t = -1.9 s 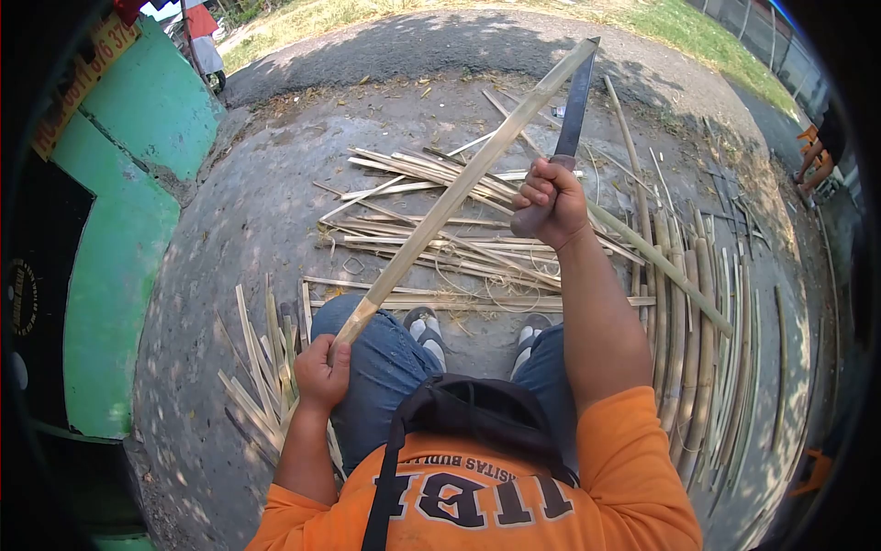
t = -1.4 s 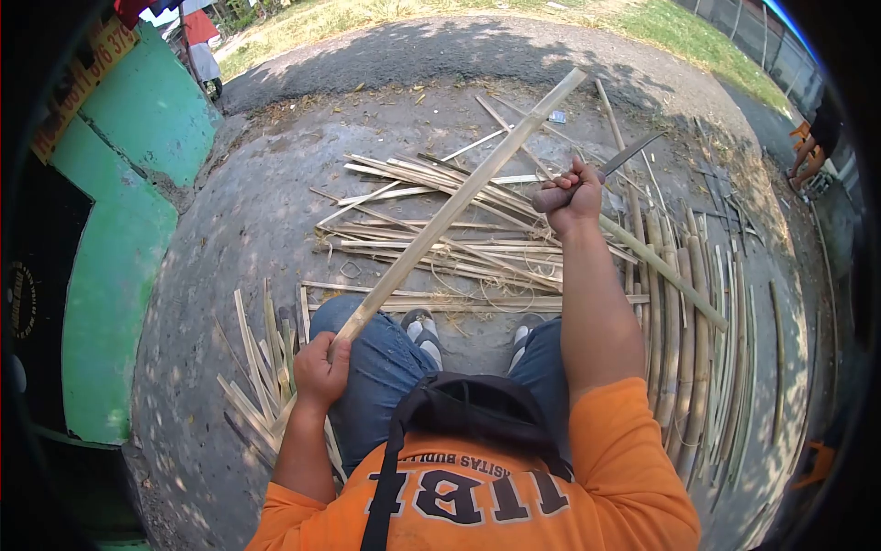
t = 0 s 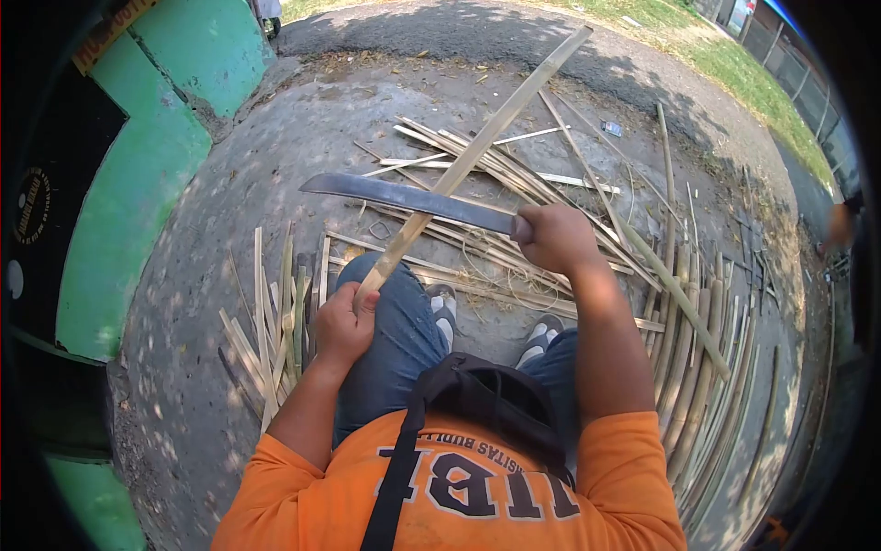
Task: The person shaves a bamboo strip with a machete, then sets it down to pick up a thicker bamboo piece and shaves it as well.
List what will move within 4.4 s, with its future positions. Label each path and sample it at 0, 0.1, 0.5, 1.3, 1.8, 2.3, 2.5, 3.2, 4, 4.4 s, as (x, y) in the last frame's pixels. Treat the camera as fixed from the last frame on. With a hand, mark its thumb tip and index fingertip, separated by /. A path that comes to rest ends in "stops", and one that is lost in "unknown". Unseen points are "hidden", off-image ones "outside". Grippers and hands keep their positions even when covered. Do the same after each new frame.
machete: (429, 204) (436, 177) (399, 233) (387, 256) (398, 247) (385, 241) (369, 248) (363, 264) (421, 182) (374, 244)
pale flat bamboo strip: (465, 161) (462, 166) (449, 185) (444, 196) (434, 196) (438, 202) (435, 200) (441, 202) (459, 186) (462, 191)
right hand: (524, 229)/(525, 227) (528, 217)/(533, 218) (495, 258)/(503, 248) (477, 269)/(486, 259) (496, 251)/(502, 249) (483, 247)/(486, 250) (465, 267)/(468, 264) (465, 268)/(467, 264) (501, 238)/(505, 239) (475, 260)/(483, 259)

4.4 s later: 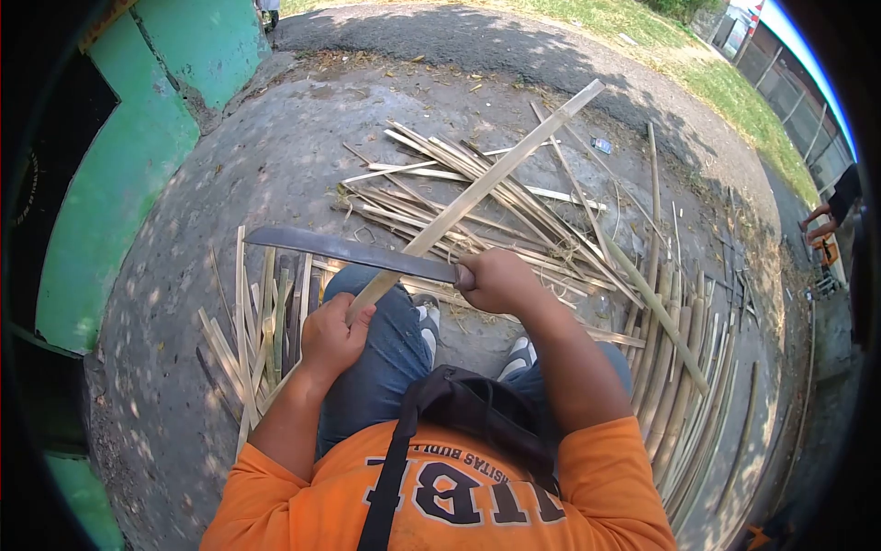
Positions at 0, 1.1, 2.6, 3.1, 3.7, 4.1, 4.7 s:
machete: (366, 255) (359, 280) (370, 267) (455, 164) (363, 249) (424, 182) (631, 189)
pale flat bamboo strip: (460, 207) (450, 218) (444, 216) (438, 221) (441, 206) (441, 216) (433, 213)
right hand: (469, 276)/(476, 276) (465, 293)/(467, 288) (469, 276)/(476, 278) (508, 238)/(513, 238) (465, 268)/(470, 266) (485, 255)/(490, 256) (593, 198)/(592, 212)

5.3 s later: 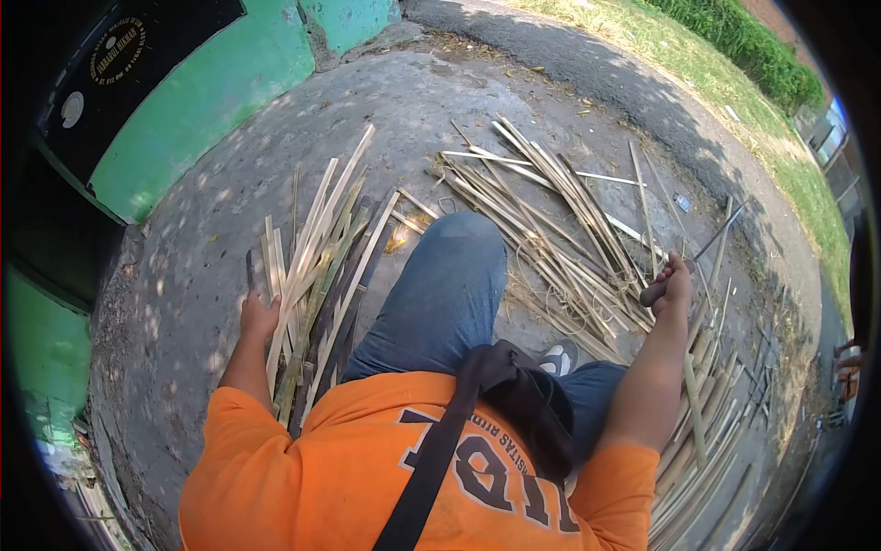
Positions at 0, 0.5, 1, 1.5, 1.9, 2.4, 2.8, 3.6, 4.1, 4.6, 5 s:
machete: (699, 253) (683, 203) (631, 239) (591, 266) (555, 248) (583, 252) (596, 272) (638, 251) (632, 247) (619, 259) (606, 266)
pale flat bamboo strip: (308, 245) (299, 286) hidden hidden hidden hidden hidden hidden hidden hidden hidden
thick green-backed bamboo piece: hidden hidden hidden hidden hidden hidden hidden hidden (595, 163) (577, 169) (573, 150)
left hand: (276, 296)/(256, 292) (308, 372)/(306, 382) (391, 140)/(391, 141) (539, 160)/(529, 151) (525, 161)/(513, 153) (529, 164)/(515, 156) (530, 171)/(517, 163) (535, 179)/(527, 172) stops
right hand: (671, 252)/(670, 260) (656, 242)/(661, 261) (636, 283)/(649, 290) (612, 293)/(621, 292) (579, 266)/(588, 267) (611, 268)/(618, 268) (622, 287)/(632, 287) (646, 271)/(653, 276) (646, 269)/(643, 266) (647, 286)/(645, 284) (633, 285)/(630, 281)

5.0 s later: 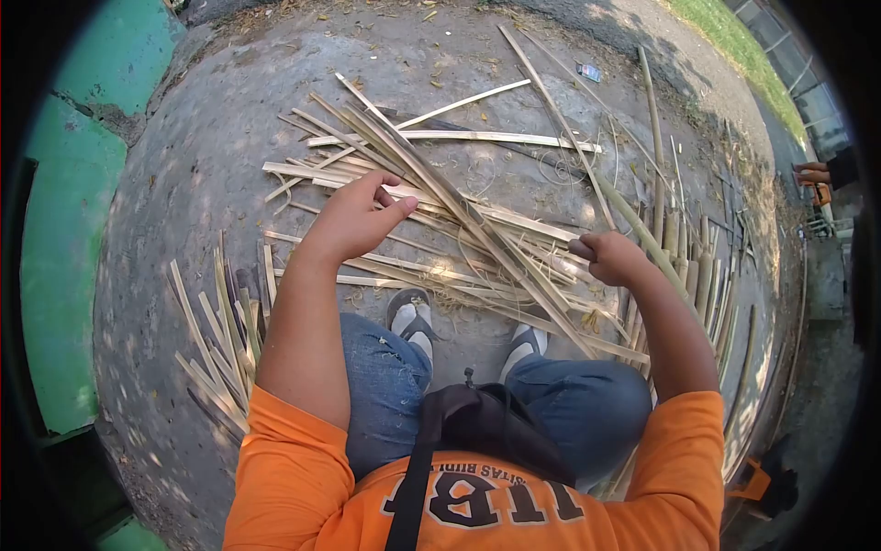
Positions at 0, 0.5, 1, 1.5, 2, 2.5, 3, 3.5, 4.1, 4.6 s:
machete: (551, 244) (475, 122) (315, 125) (286, 139) (285, 132) (232, 121) (414, 214) (544, 200) (531, 182) (563, 181)
thick green-backed bamboo piece: (461, 211) (461, 211) (461, 211) (420, 203) (527, 176) (567, 243) (434, 376) (496, 344) (507, 384) (476, 381)
left hand: (412, 203)/(393, 186) (433, 195)/(421, 188) (394, 155)/(400, 162) (334, 155)/(344, 156) (331, 162)/(345, 162) (354, 205)/(387, 190) (481, 287)/(483, 293) (578, 274)/(560, 286) (590, 256)/(571, 267) (490, 343)/(437, 274)
right hand: (595, 261)/(588, 251) (535, 187)/(539, 136) (383, 196)/(408, 117) (485, 293)/(496, 275) (594, 207)/(594, 192) (649, 270)/(657, 238) (557, 315)/(547, 296) (550, 341)/(540, 304) (550, 314)/(564, 286) (564, 280)/(576, 275)

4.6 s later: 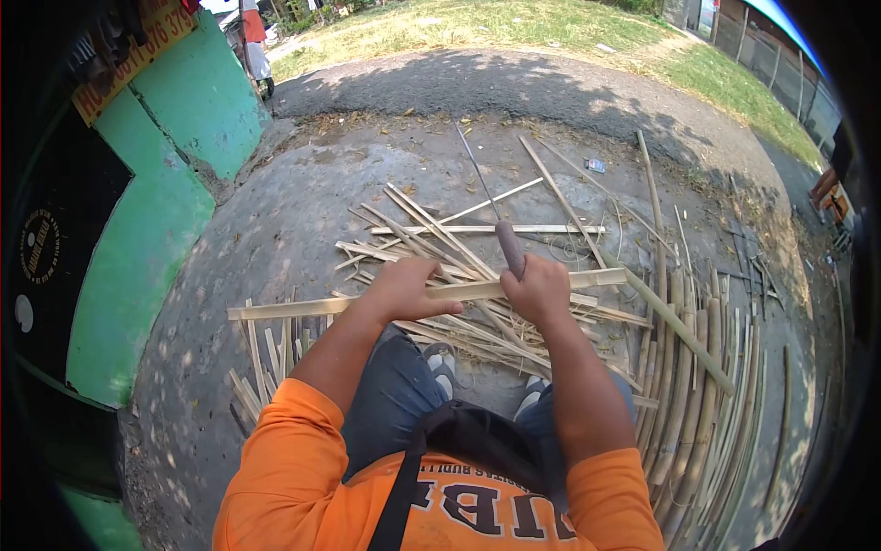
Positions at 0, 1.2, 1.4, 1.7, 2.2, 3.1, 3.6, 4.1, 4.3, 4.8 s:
machete: (497, 214) (501, 186) (422, 235) (396, 260) (394, 264) (396, 272) (378, 287) (383, 279) (413, 236) (377, 290)
thick green-backed bamboo piece: (434, 295) (432, 230) (437, 223) (439, 234) (433, 243) (435, 246) (435, 244) (441, 246) (441, 239) (448, 232)
left hand: (459, 307)/(434, 275) (369, 306)/(355, 313) (384, 313)/(370, 320) (383, 317)/(371, 324) (382, 320)/(369, 329) (382, 320)/(370, 329) (382, 317)/(371, 322) (386, 321)/(375, 325) (383, 325)/(372, 328) (389, 316)/(377, 323)
right hand: (507, 272)/(522, 275) (524, 264)/(530, 257) (484, 296)/(499, 288) (478, 297)/(488, 291) (482, 286)/(490, 282) (485, 288)/(492, 286) (467, 303)/(475, 300) (472, 300)/(479, 295) (497, 280)/(505, 276) (470, 299)/(476, 294)

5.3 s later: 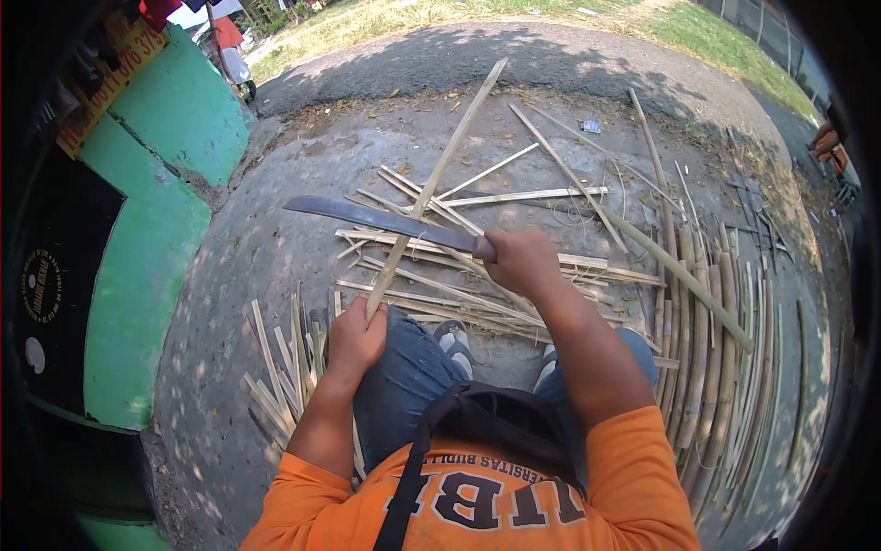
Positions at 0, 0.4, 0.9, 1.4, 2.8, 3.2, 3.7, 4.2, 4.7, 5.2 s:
machete: (396, 225) (433, 205) (416, 216) (382, 275) (393, 268) (410, 230) (451, 185) (395, 264) (376, 302) (441, 189)
thick green-backed bamboo piece: (421, 202) (440, 225) (443, 229) (450, 221) (438, 232) (427, 240) (417, 237) (426, 233) (432, 233) (454, 235)
left hand: (383, 305)/(374, 310) (388, 315)/(376, 320) (388, 321)/(375, 327) (392, 321)/(379, 328) (376, 338)/(364, 345) (372, 346)/(360, 351) (365, 343)/(354, 359) (353, 341)/(359, 363) (354, 339)/(358, 352) (362, 338)/(362, 356)
right hand: (490, 254)/(493, 246) (516, 236)/(521, 234) (505, 243)/(512, 240) (481, 266)/(488, 259) (491, 260)/(496, 254) (501, 255)/(507, 246) (533, 222)/(540, 222) (494, 251)/(502, 246) (465, 281)/(468, 278) (519, 231)/(523, 230)

